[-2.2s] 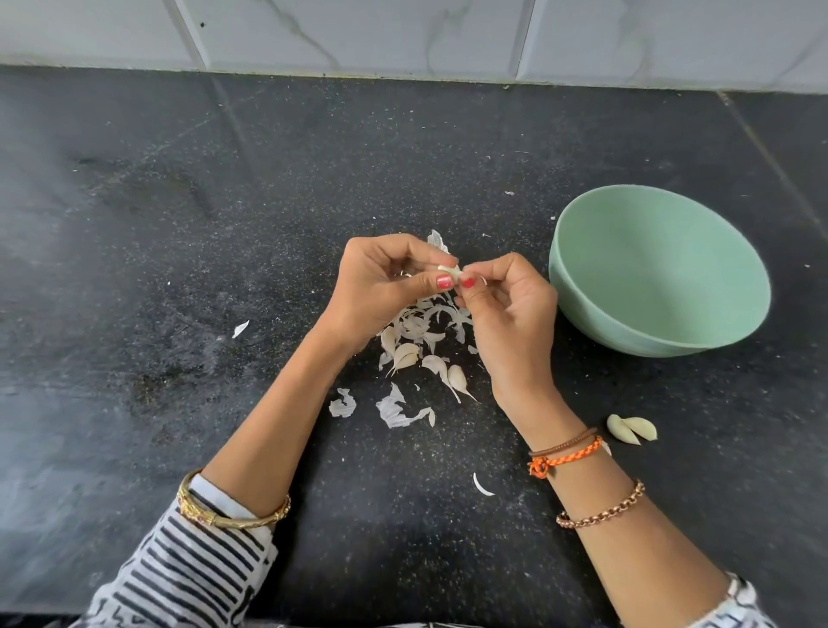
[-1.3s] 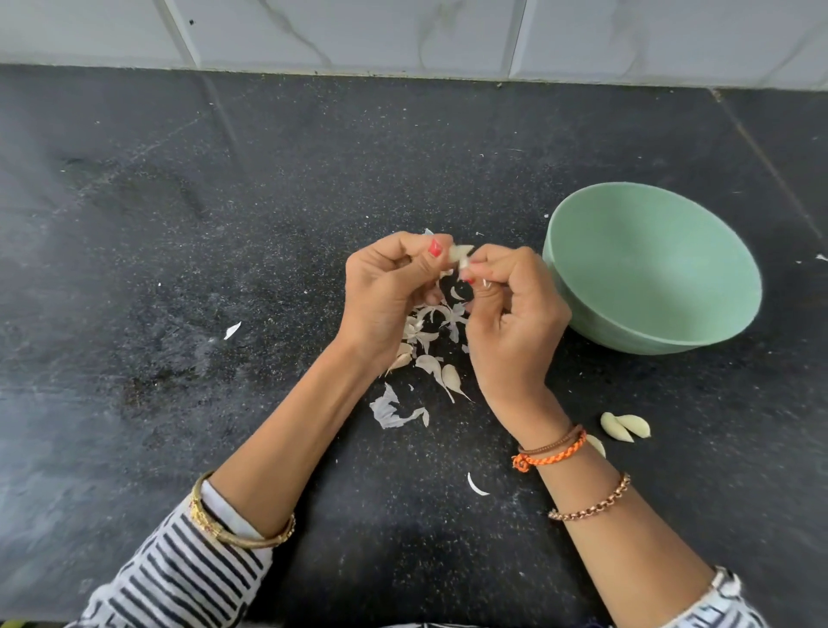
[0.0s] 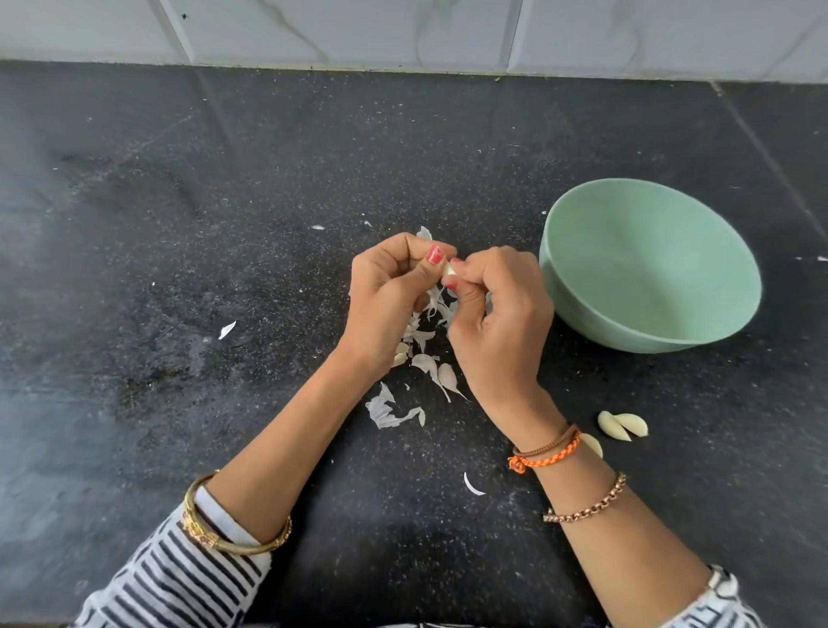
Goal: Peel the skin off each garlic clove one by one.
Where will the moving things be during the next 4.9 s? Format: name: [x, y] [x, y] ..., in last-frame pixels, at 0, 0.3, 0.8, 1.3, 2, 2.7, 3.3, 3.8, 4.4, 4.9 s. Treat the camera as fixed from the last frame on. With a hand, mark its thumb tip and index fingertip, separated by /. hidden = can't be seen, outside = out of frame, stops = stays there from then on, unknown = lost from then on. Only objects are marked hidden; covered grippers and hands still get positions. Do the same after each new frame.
pale garlic clove: [449, 268] [400, 282] [439, 249] [438, 260] [507, 231] [611, 422] [614, 429] [615, 450] stops
garlic clove with papery skin: [448, 377] [448, 377] [448, 377] [448, 377] [448, 377] [448, 377] [448, 377] [448, 377] [441, 372] [435, 363]
left hand: [445, 252]/[453, 260] [407, 230]/[409, 246] [424, 229]/[444, 252] [427, 229]/[438, 256] [404, 266]/[413, 282] [441, 314]/[445, 312] [424, 300]/[439, 302] [409, 291]/[424, 291] [408, 290]/[421, 291] [401, 280]/[405, 250]
right hand: [464, 258]/[455, 277] [422, 265]/[424, 297] [459, 252]/[454, 261] [436, 260]/[447, 255] [512, 233]/[492, 213] [620, 431]/[610, 416] [644, 454]/[607, 412] [449, 371]/[461, 339] [440, 358]/[440, 349] [431, 349]/[441, 345]

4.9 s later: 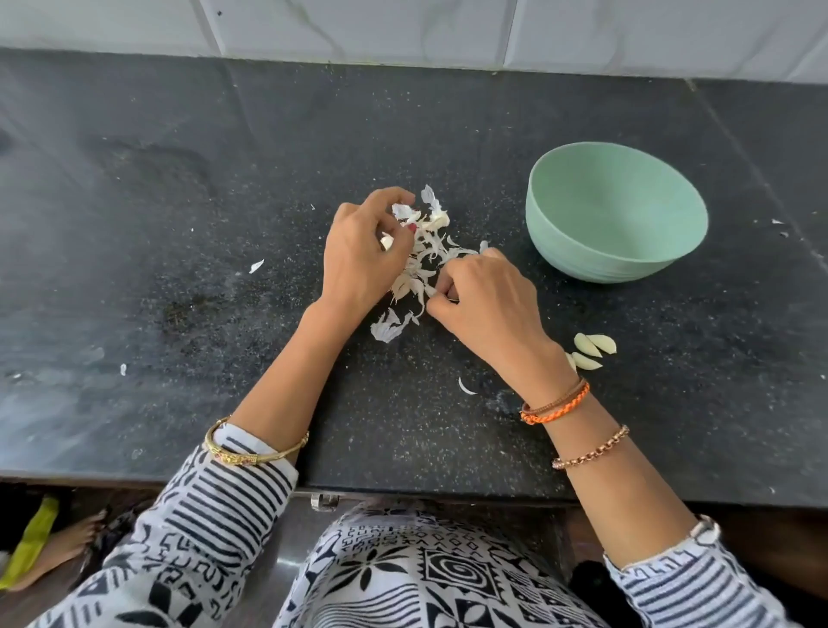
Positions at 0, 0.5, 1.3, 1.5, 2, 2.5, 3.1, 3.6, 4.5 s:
garlic clove with papery skin: [436, 294] [443, 239] [436, 214] [441, 216] [443, 218] [436, 216] [448, 204] [435, 213] [441, 208]
left hand: [408, 221]/[412, 198] [399, 213]/[413, 205] [431, 211]/[436, 207] [434, 210]/[449, 201] [436, 206]/[445, 204] [428, 217]/[443, 220] [420, 220]/[422, 245] [427, 199]/[434, 196] [426, 200]/[431, 182]
right hand: [433, 280]/[441, 282] [449, 229]/[446, 235] [443, 213]/[439, 206] [456, 215]/[445, 212] [448, 214]/[450, 216] [451, 217]/[450, 229] [453, 207]/[446, 191] [442, 214]/[436, 208] [446, 214]/[448, 204]

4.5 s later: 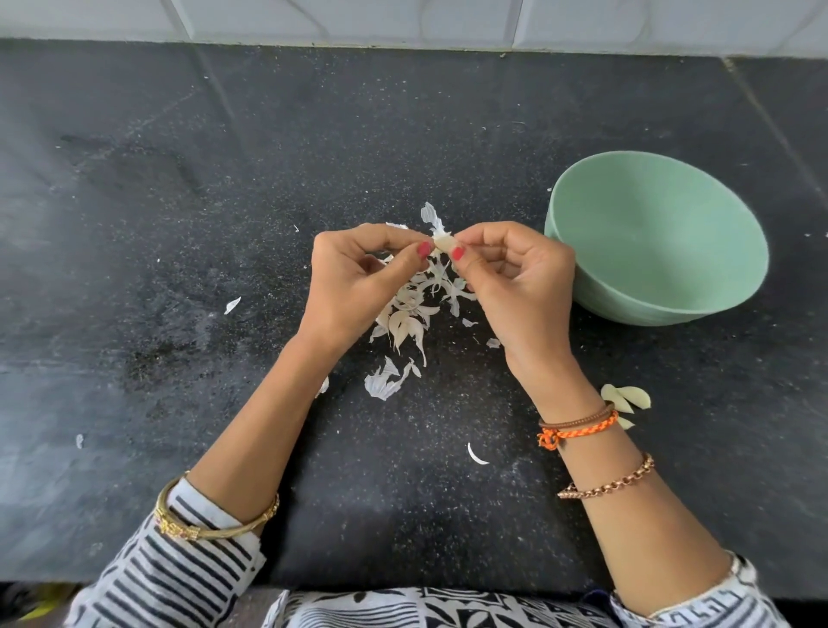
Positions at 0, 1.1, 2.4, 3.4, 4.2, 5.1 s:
garlic clove with papery skin: [445, 243] [434, 258] [439, 255] [443, 258] [434, 262] [431, 256]
left hand: [427, 237]/[433, 213] [425, 246]/[438, 256] [431, 238]/[439, 223] [418, 247]/[429, 250] [405, 230]/[385, 285] [426, 241]/[420, 242]
right hand: [450, 246]/[452, 236] [433, 261]/[433, 258] [445, 247]/[435, 243] [451, 243]/[448, 251] [440, 255]/[435, 254] [434, 263]/[432, 252]

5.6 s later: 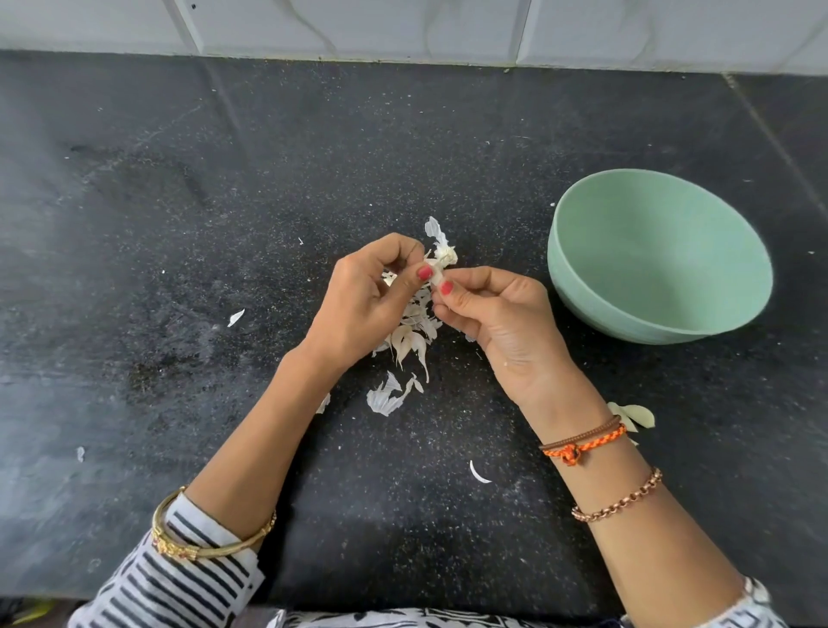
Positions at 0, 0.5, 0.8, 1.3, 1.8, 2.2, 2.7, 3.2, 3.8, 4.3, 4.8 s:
garlic clove with papery skin: [435, 274] [441, 268] [442, 262] [437, 260] [440, 256] [435, 263] [436, 279] [443, 282] [442, 265] [443, 273] [441, 273]
left hand: [433, 259]/[424, 273] [426, 257]/[431, 264] [427, 256]/[423, 272] [412, 252]/[383, 305] [427, 254]/[432, 233] [428, 253]/[428, 258] [433, 251]/[430, 273] [436, 246]/[452, 290] [429, 245]/[436, 258] [444, 245]/[449, 256] [433, 245]/[427, 269]
right hand: [433, 289]/[438, 277] [437, 273]/[427, 261] [447, 267]/[431, 256] [442, 264]/[446, 261] [444, 269]/[449, 259] [439, 266]/[432, 258] [436, 275]/[439, 278] [454, 271]/[455, 278] [436, 261]/[441, 266] [439, 273]/[436, 285] [446, 271]/[442, 289]

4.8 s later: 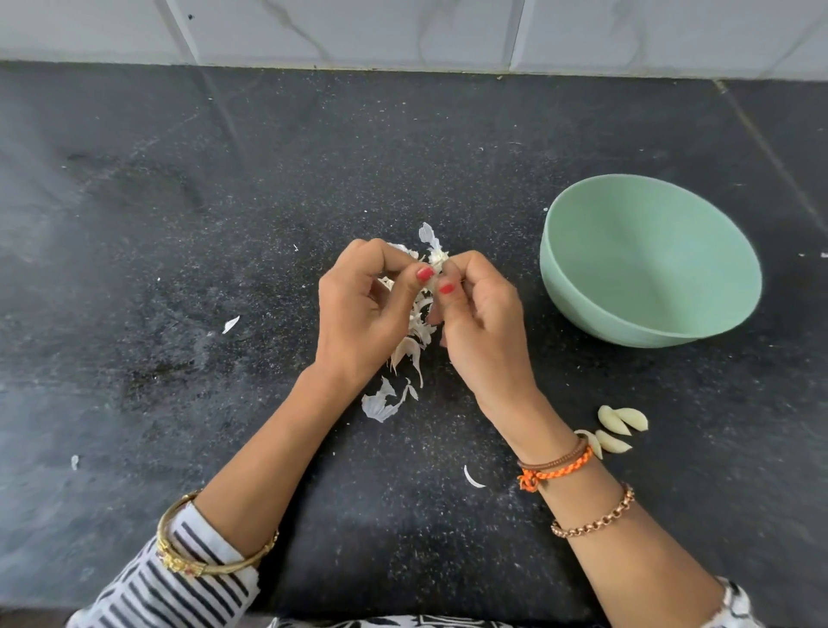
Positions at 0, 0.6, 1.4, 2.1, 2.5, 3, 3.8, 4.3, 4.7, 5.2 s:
garlic clove with papery skin: [433, 278] [478, 293] [429, 266] [443, 268] [440, 275] [435, 281] [443, 276] [441, 262] stops
left hand: [425, 251]/[420, 274] [467, 272]/[458, 282] [415, 240]/[426, 263] [432, 260]/[437, 265] [437, 276]/[440, 274] [431, 280]/[432, 289] [406, 275]/[402, 299] [400, 268]/[424, 265] [413, 263]/[417, 276] [409, 273]/[408, 284]
right hand: [439, 276]/[435, 294] [457, 287]/[455, 279] [433, 262]/[431, 256] [450, 260]/[446, 251] [441, 274]/[437, 264] [434, 280]/[430, 266] [441, 273]/[435, 258] [443, 268]/[443, 249] stops

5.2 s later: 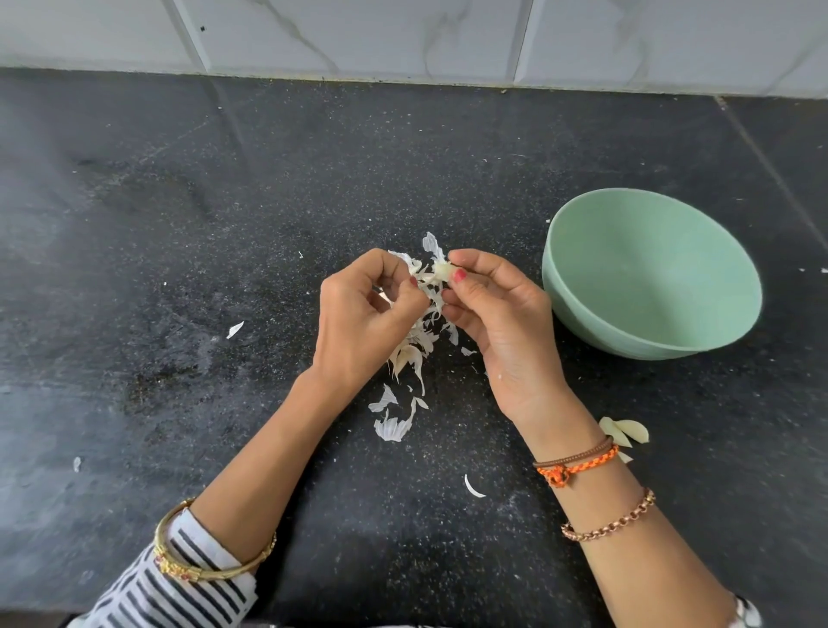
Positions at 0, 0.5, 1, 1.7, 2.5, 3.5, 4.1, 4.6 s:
garlic clove with papery skin: [444, 271] [444, 274] [441, 276] [435, 290] [448, 284] [452, 275] [456, 279] [466, 265]
left hand: [413, 282]/[412, 292] [417, 275]/[408, 314] [432, 273]/[440, 275] [431, 292]/[436, 299] [411, 275]/[381, 318] [422, 263]/[399, 315] [416, 283]/[421, 281] [422, 279]/[420, 297]
right hand: [446, 275]/[445, 259] [448, 271]/[437, 269] [444, 277]/[440, 268] [438, 279]/[431, 272] [447, 283]/[440, 273] [461, 261]/[449, 271] [464, 270]/[445, 281] [457, 257]/[459, 316]

